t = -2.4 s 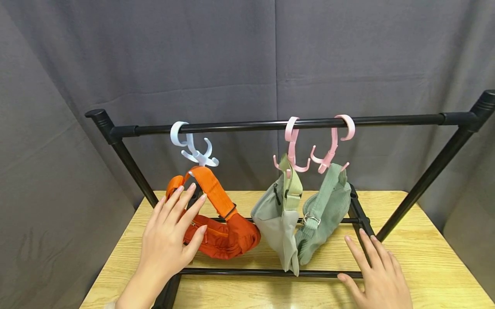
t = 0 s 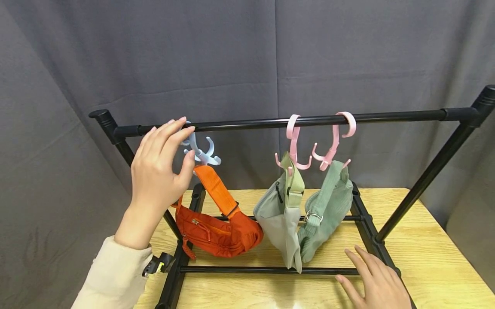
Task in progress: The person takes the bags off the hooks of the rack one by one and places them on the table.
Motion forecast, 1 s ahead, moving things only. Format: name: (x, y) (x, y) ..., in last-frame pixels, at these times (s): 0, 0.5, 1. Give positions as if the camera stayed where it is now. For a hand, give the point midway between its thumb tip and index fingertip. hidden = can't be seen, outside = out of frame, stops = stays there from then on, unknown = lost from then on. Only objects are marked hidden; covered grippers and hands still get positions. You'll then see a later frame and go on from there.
left hand: (196, 139) (194, 129) (195, 130)
right hand: (335, 257) (333, 259) (323, 266)

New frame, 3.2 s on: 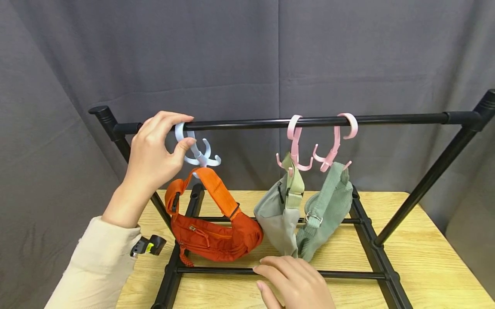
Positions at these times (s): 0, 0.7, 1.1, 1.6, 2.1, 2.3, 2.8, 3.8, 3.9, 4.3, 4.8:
right hand: (255, 269) (235, 251) (230, 238) (221, 215) (216, 192) (215, 184) (216, 177) (216, 182) (215, 181) (215, 179) (214, 174)

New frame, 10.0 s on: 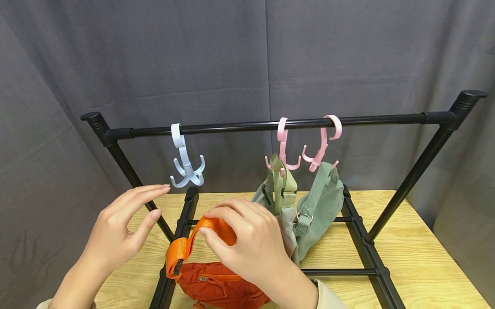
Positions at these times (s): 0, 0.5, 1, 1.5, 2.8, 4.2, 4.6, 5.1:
orange waist bag: (221, 282) (222, 278) (220, 268) (220, 267) (211, 266) (195, 257) (191, 254) (191, 255)
left hand: (170, 197) (177, 220) (180, 234) (185, 245) (176, 244) (141, 217) (137, 215) (138, 212)
right hand: (208, 217) (208, 210) (208, 200) (210, 198) (214, 193) (224, 210) (227, 220) (228, 229)

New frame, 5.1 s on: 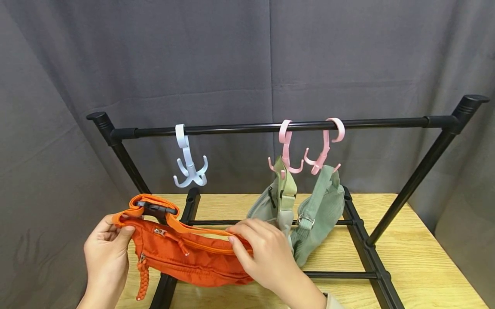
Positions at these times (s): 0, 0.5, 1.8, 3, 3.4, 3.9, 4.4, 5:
orange waist bag: (193, 255) (189, 257) (187, 262) (191, 273) (190, 276) stops
left hand: (141, 212) (138, 210) (137, 214) (144, 235) (144, 242) (146, 243) stops
right hand: (230, 230) (235, 236) (245, 255) (243, 241) stops

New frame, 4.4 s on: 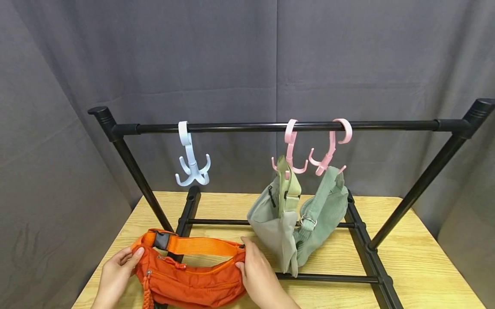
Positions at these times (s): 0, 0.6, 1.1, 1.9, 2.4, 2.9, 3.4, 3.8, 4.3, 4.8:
left hand: (147, 241) (146, 244) (145, 243) (150, 239) (165, 233) (180, 225) (184, 226) (184, 226) (186, 231) (190, 229)
right hand: (241, 244) (242, 242) (245, 243) (239, 255) (236, 264) (239, 272) (253, 278) (269, 280) (291, 270) (314, 257)

